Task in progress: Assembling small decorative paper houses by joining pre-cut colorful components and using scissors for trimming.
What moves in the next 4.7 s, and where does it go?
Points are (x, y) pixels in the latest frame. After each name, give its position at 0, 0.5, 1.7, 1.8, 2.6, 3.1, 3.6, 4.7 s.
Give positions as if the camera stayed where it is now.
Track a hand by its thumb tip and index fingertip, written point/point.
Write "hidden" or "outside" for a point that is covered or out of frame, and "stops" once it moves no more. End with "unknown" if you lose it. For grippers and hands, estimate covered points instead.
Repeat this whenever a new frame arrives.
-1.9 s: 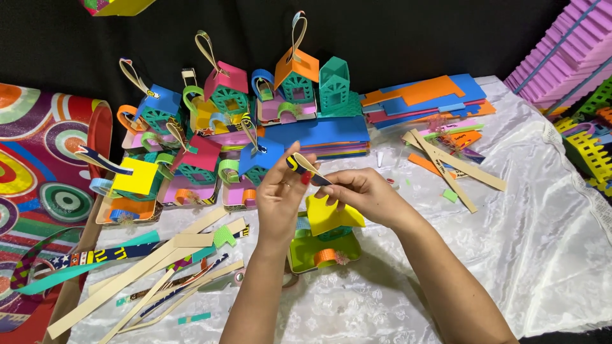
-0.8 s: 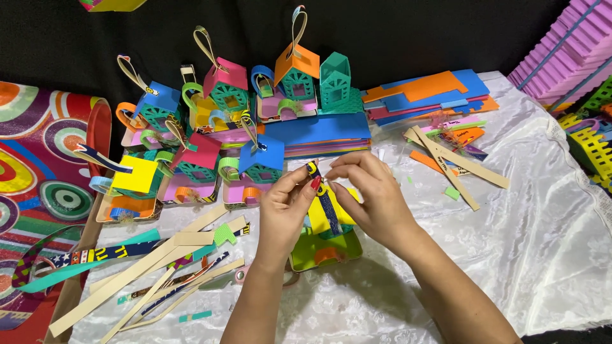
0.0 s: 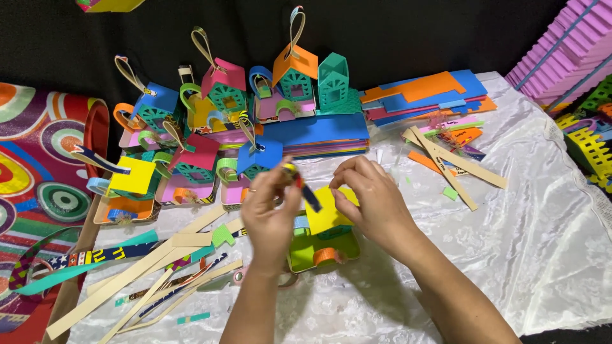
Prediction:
short navy and yellow paper strip: (301, 186) (302, 187) (334, 180) (334, 179) (342, 162) (341, 156) (342, 172) (324, 202)
left hand: (298, 187)/(288, 162) (301, 189)/(299, 161) (328, 200)/(318, 155) (331, 198)/(339, 175) (328, 191)/(332, 173) (327, 188)/(324, 169) (312, 185)/(314, 160) (324, 206)/(328, 177)
right hand: (335, 194)/(334, 188) (321, 214)/(324, 201) (328, 186)/(327, 158) (330, 186)/(330, 157) (336, 170)/(332, 152) (330, 175)/(327, 163) (331, 192)/(324, 180) (329, 222)/(313, 201)

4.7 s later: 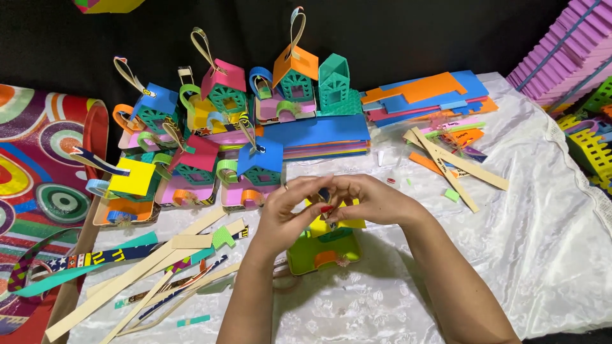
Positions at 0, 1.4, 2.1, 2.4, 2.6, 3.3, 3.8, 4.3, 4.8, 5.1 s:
short navy and yellow paper strip: (326, 203) (323, 168) (328, 172) (326, 173) (333, 175) (337, 172) (329, 175) (328, 187) (333, 186) (337, 189)
left hand: (326, 207)/(330, 178) (325, 183)/(325, 167) (327, 187)/(327, 173) (330, 190)/(330, 180) (334, 190)/(331, 183) (341, 188)/(339, 182) (331, 192)/(331, 187) (330, 205)/(327, 196) (338, 204)/(335, 193) (339, 203)/(337, 193)
right hand: (330, 223)/(315, 201) (328, 191)/(329, 179) (331, 191)/(330, 181) (332, 201)/(333, 187) (340, 201)/(334, 182) (343, 201)/(345, 188) (340, 203)/(334, 189) (342, 205)/(334, 195) (343, 207)/(341, 195) (342, 203)/(332, 177)

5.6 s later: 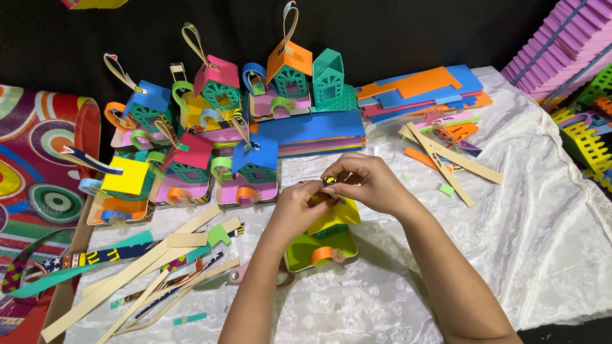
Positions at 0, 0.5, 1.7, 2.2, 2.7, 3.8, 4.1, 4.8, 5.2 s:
yellow-roofed paper house on green base: (323, 232) (323, 232) (318, 232) (318, 232) (318, 232) (317, 216) (320, 208) stops
left hand: (332, 203)/(330, 193) (331, 202)/(327, 197) (323, 204)/(322, 194) (321, 204)/(320, 181) (322, 192)/(326, 176) (283, 210)/(283, 193) (278, 198)/(282, 176) (324, 204)/(325, 192) (337, 172)/(336, 151)
right hand: (326, 191)/(324, 179) (341, 204)/(336, 194) (327, 203)/(323, 197) (324, 206)/(322, 201) (325, 210)/(322, 204) (332, 200)/(335, 196) (334, 192)/(333, 183) (333, 196)/(330, 188) (331, 195)/(329, 186)

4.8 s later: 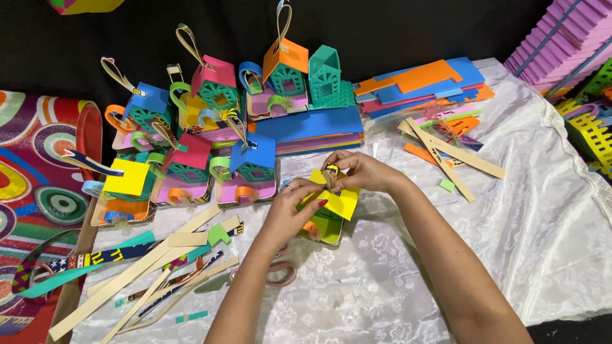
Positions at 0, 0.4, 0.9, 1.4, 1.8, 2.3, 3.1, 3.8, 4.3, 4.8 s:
short navy and yellow paper strip: (331, 177) (327, 173) (329, 175) (326, 157) (299, 170) (274, 198) hidden hidden hidden hidden
left hand: (320, 201)/(321, 189) (330, 169)/(328, 148) (320, 163)/(322, 151) (311, 183)/(309, 168) (294, 176)/(295, 165) (201, 192)/(218, 188) (193, 282)/(193, 275) (168, 250)/(170, 231) (161, 278)/(168, 263) (173, 269)/(173, 260)
right hand: (329, 193)/(327, 185) (327, 192)/(326, 183) (326, 192)/(325, 185) (322, 175)/(323, 170) (308, 197)/(306, 191) (301, 202)/(286, 196) (277, 236)/(271, 228) (277, 241)/(271, 233) (277, 243)/(270, 237) (280, 244)/(274, 238)

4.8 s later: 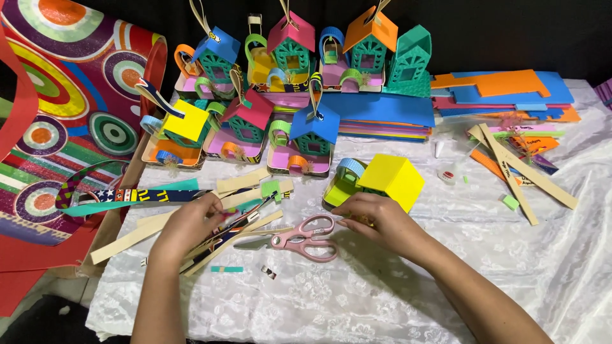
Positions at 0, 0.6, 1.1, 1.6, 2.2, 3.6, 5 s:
long navy strip with yellow letters and stars: (143, 196) (143, 196) (143, 196) (143, 196) (143, 196) (158, 181) (227, 108)
long teal strip with purple patterned back: (101, 207) (101, 207) (101, 207) (101, 207) (101, 207) (208, 183) (102, 247)
wide beige paper strip: (215, 204) (216, 203) (212, 199) (216, 204) (218, 198) (216, 227) (216, 227)
long beige strip with brown patterned side: (180, 215) (181, 212) (183, 215) (186, 218) (176, 243) stops
left hand: (220, 221)/(219, 212) (221, 209)/(231, 198) (205, 196)/(210, 190) (190, 220)/(203, 216) (214, 209)/(216, 197) (307, 245)/(317, 235) (171, 147)/(177, 134)
right hand: (342, 221)/(335, 214) (342, 220)/(336, 213) (344, 221)/(337, 213) (344, 222)/(337, 213) (341, 223)/(335, 216) (332, 233)/(322, 193) (247, 204)/(250, 150)

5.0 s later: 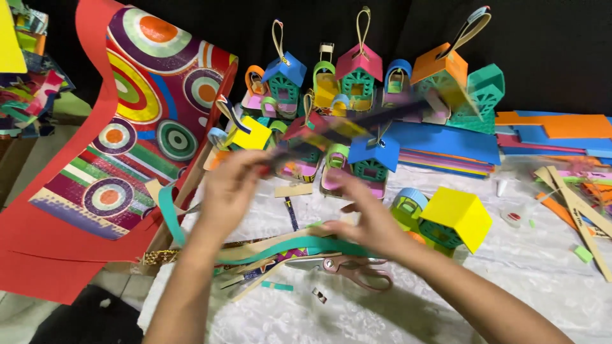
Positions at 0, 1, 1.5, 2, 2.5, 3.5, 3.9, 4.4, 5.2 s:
long navy strip with yellow letters and stars: (330, 137) (403, 266) (370, 262) (358, 306) (357, 304) outside outside (281, 315) (435, 291)
long teal strip with purple patterned back: (196, 250) (196, 250) (182, 241) (211, 224) (204, 229) (328, 263) (323, 253) (240, 218) (311, 215)
left hand: (262, 167)/(272, 155) (350, 310)/(372, 277) (233, 230)/(229, 206) (245, 230)/(247, 229) (232, 232)/(243, 221) (337, 273)/(345, 263) (311, 250)/(319, 241) (232, 237)/(230, 209) (413, 274)/(436, 251)
right hand: (321, 228)/(329, 175) (467, 250)/(454, 242) (499, 274)/(486, 267) (480, 297)/(467, 292) (465, 303)/(454, 297) (390, 262)/(385, 256) (387, 285)/(382, 251) (391, 342)/(389, 315) (499, 297)/(489, 272)

